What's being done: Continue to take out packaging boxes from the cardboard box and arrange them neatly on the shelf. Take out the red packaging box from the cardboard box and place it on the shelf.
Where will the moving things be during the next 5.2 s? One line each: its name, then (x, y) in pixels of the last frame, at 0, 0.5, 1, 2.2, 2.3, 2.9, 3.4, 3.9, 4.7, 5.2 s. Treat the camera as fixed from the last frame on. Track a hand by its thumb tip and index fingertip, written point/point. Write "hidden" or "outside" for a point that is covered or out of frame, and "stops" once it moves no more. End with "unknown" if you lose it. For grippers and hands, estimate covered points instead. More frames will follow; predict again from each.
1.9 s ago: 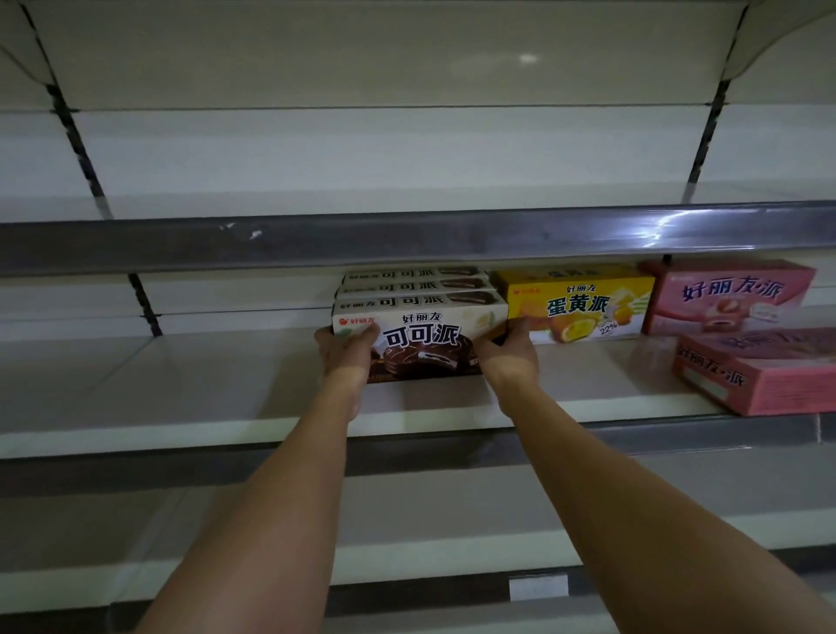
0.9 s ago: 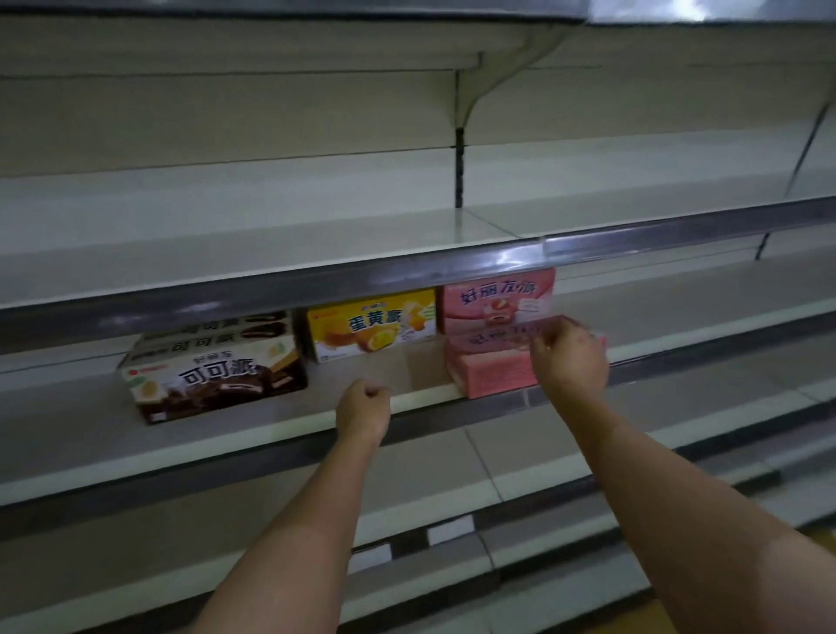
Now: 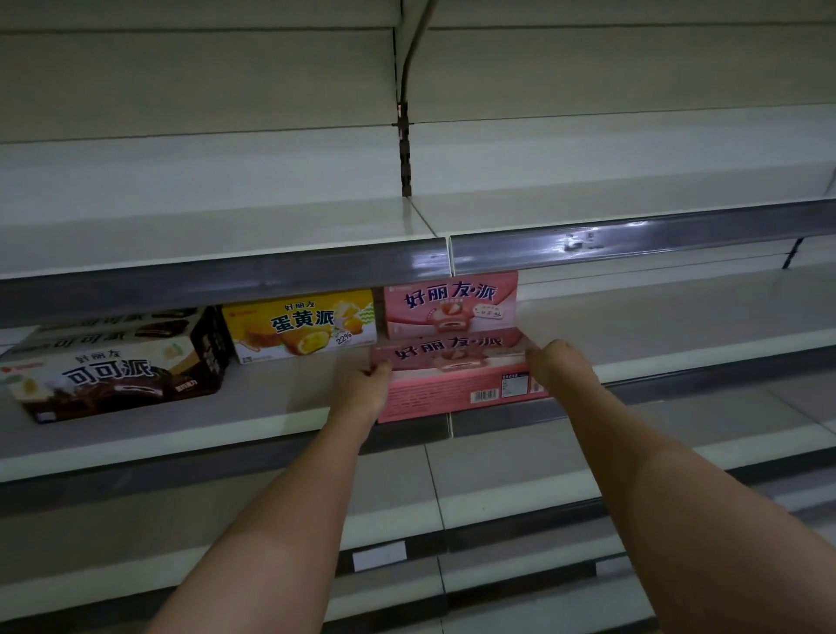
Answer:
pink strawberry pie box: (457, 373) (466, 330) (458, 320) stops
left hand: (384, 356)/(398, 386) (410, 359)/(405, 338) (396, 347)/(385, 333) (426, 343)/(397, 338) (429, 346)/(401, 338) (511, 398)/(500, 383) outside unknown
right hand: (530, 343)/(536, 368) (541, 332)/(547, 330) (498, 325)/(513, 325) (504, 343)/(507, 330) (512, 348)/(520, 331) (620, 448)/(655, 421) outside unknown

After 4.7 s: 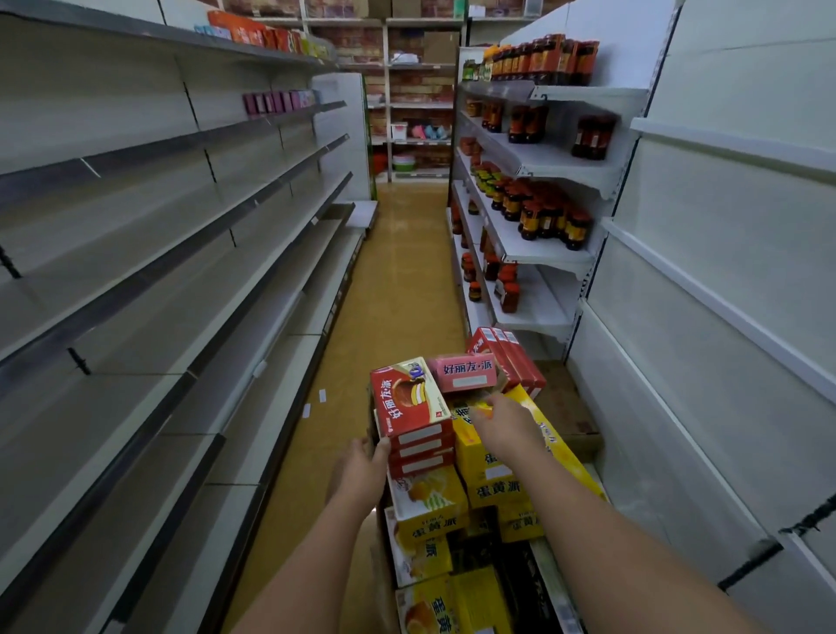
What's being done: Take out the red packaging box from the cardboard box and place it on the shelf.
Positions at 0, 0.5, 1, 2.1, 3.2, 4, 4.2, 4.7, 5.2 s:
red chocolate pie box: (410, 399) (406, 396) (402, 400) (210, 472) outside outside outside outside outside
red chocolate pie box: (418, 447) (417, 449) (410, 454) (210, 555) outside outside outside outside outside
left hand: (387, 435)/(365, 434) (391, 400)/(398, 431) (392, 413)/(398, 434) (117, 519)/(188, 503) outside outside outside outside outside
right hand: (472, 406)/(485, 400) (420, 406)/(442, 409) (415, 404)/(430, 416) (210, 481)/(213, 506) outside outside outside outside outside

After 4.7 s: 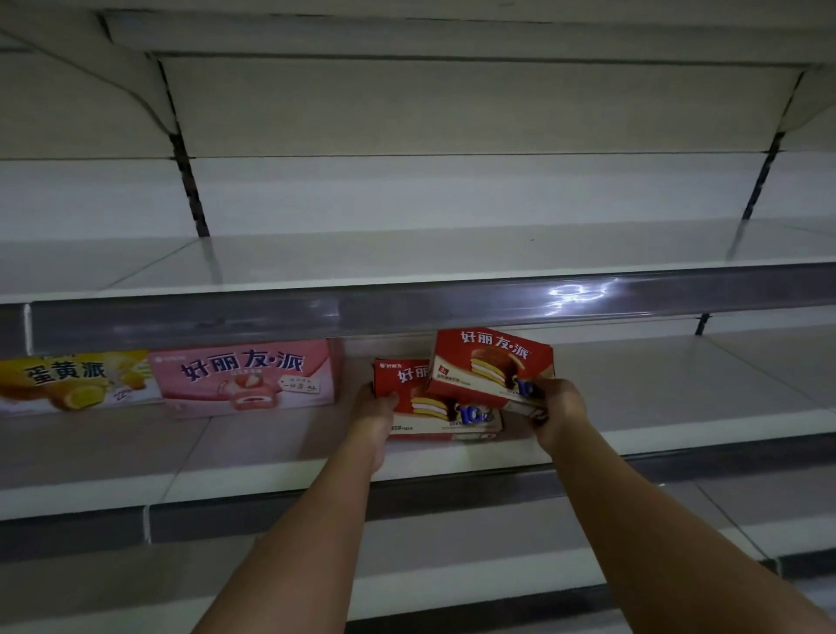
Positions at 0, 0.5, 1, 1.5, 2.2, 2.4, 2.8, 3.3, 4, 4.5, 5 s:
red chocolate pie box: (491, 367) (446, 384) (572, 373) (572, 388) (572, 388) (572, 388) (572, 388) (572, 381) (418, 357) (409, 348) (417, 362)
red chocolate pie box: (431, 404) (445, 434) (440, 391) (430, 374) (405, 345) (398, 344) (412, 336) (412, 336) (412, 336) (412, 336) hidden
left hand: (394, 394)/(396, 390) (397, 365)/(411, 384) (389, 383)/(390, 377) (382, 376)/(375, 353) (382, 360)/(375, 326) (383, 365)/(366, 325) (397, 365)/(399, 358) (544, 375)/(517, 354) (385, 384)/(371, 366) (388, 362)/(379, 344) (385, 373)/(378, 379)
right hand: (532, 383)/(524, 381) (481, 378)/(487, 389) (605, 386)/(623, 397) (461, 379)/(476, 376) (428, 351)/(451, 340) (427, 355)/(443, 339) (527, 346)/(536, 344) (595, 381)/(640, 387) (452, 359)/(469, 327) (435, 344)/(450, 331) (448, 363)/(452, 362)

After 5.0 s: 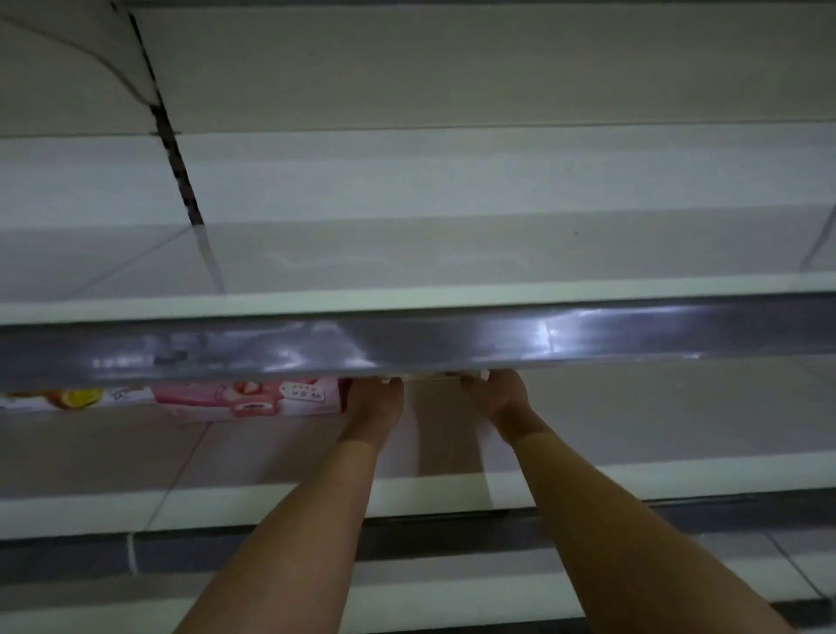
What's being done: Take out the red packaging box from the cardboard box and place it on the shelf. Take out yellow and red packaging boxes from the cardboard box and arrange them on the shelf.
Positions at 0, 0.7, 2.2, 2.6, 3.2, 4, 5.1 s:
red chocolate pie box: (431, 376) (415, 358) stops
left hand: (396, 382)/(389, 385) (481, 441)/(482, 418) unknown
right hand: (466, 375)/(472, 371) (589, 481)/(620, 447) unknown

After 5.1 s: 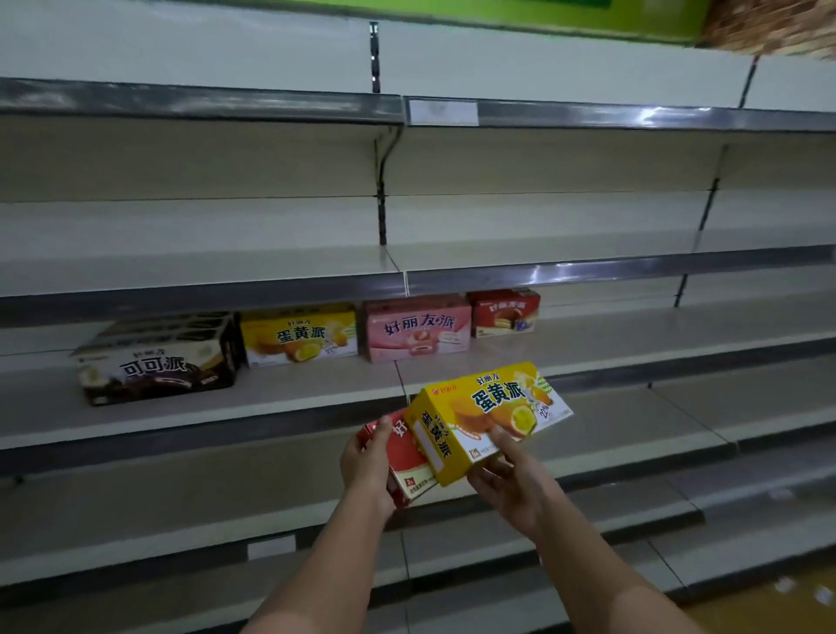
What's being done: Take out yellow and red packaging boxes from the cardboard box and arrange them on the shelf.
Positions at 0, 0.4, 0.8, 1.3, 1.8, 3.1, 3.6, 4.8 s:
red chocolate pie box: (404, 457) (407, 407) (415, 397) (420, 392) (407, 376) (407, 376) (407, 376) (515, 336)
yellow egg yolk pie box: (489, 416) (465, 373) (466, 364) (470, 356) (446, 345) (315, 359) (311, 354) (260, 362)
left hand: (394, 418)/(388, 431) (390, 380)/(388, 392) (394, 374)/(391, 386) (386, 370)/(388, 386) (375, 345)/(361, 362) (254, 365)/(241, 360) (261, 366)/(245, 356) (491, 354)/(480, 332)
right hand: (486, 432)/(477, 441) (468, 371)/(466, 377) (463, 355)/(466, 368) (462, 345)/(474, 365) (432, 337)/(454, 353) (345, 356)/(352, 353) (337, 356)/(346, 353) (531, 342)/(546, 340)

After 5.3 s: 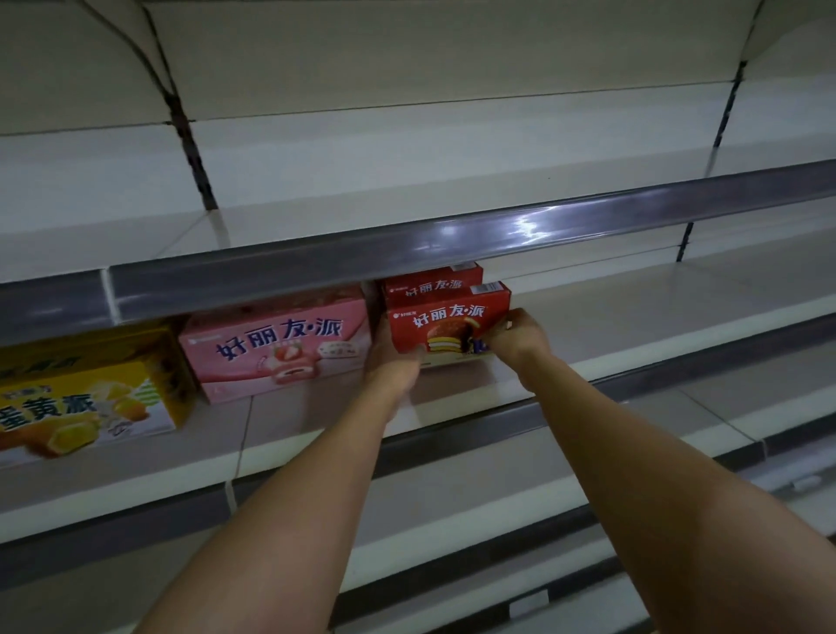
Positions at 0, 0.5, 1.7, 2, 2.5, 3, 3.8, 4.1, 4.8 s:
pink strawberry pie box: (278, 345) (278, 345) (336, 366) (475, 313) (613, 308) (567, 282) (558, 278) stops
red chocolate pie box: (448, 327) (444, 307) stops
left hand: (423, 339)/(400, 309) (433, 321)/(400, 301) (278, 345)/(217, 364) (425, 313)/(374, 315) (560, 329)/(543, 302) (568, 298)/(518, 288) (480, 307)/(485, 305) (334, 334)/(336, 329) (265, 345)/(220, 340)
right hand: (481, 326)/(492, 322) (464, 314)/(481, 304) (405, 315)/(424, 330) (546, 276)/(554, 291) (690, 281)/(679, 295) (612, 277)/(606, 281) (493, 287)/(489, 283) (364, 318)/(359, 313) (329, 329)/(364, 305)

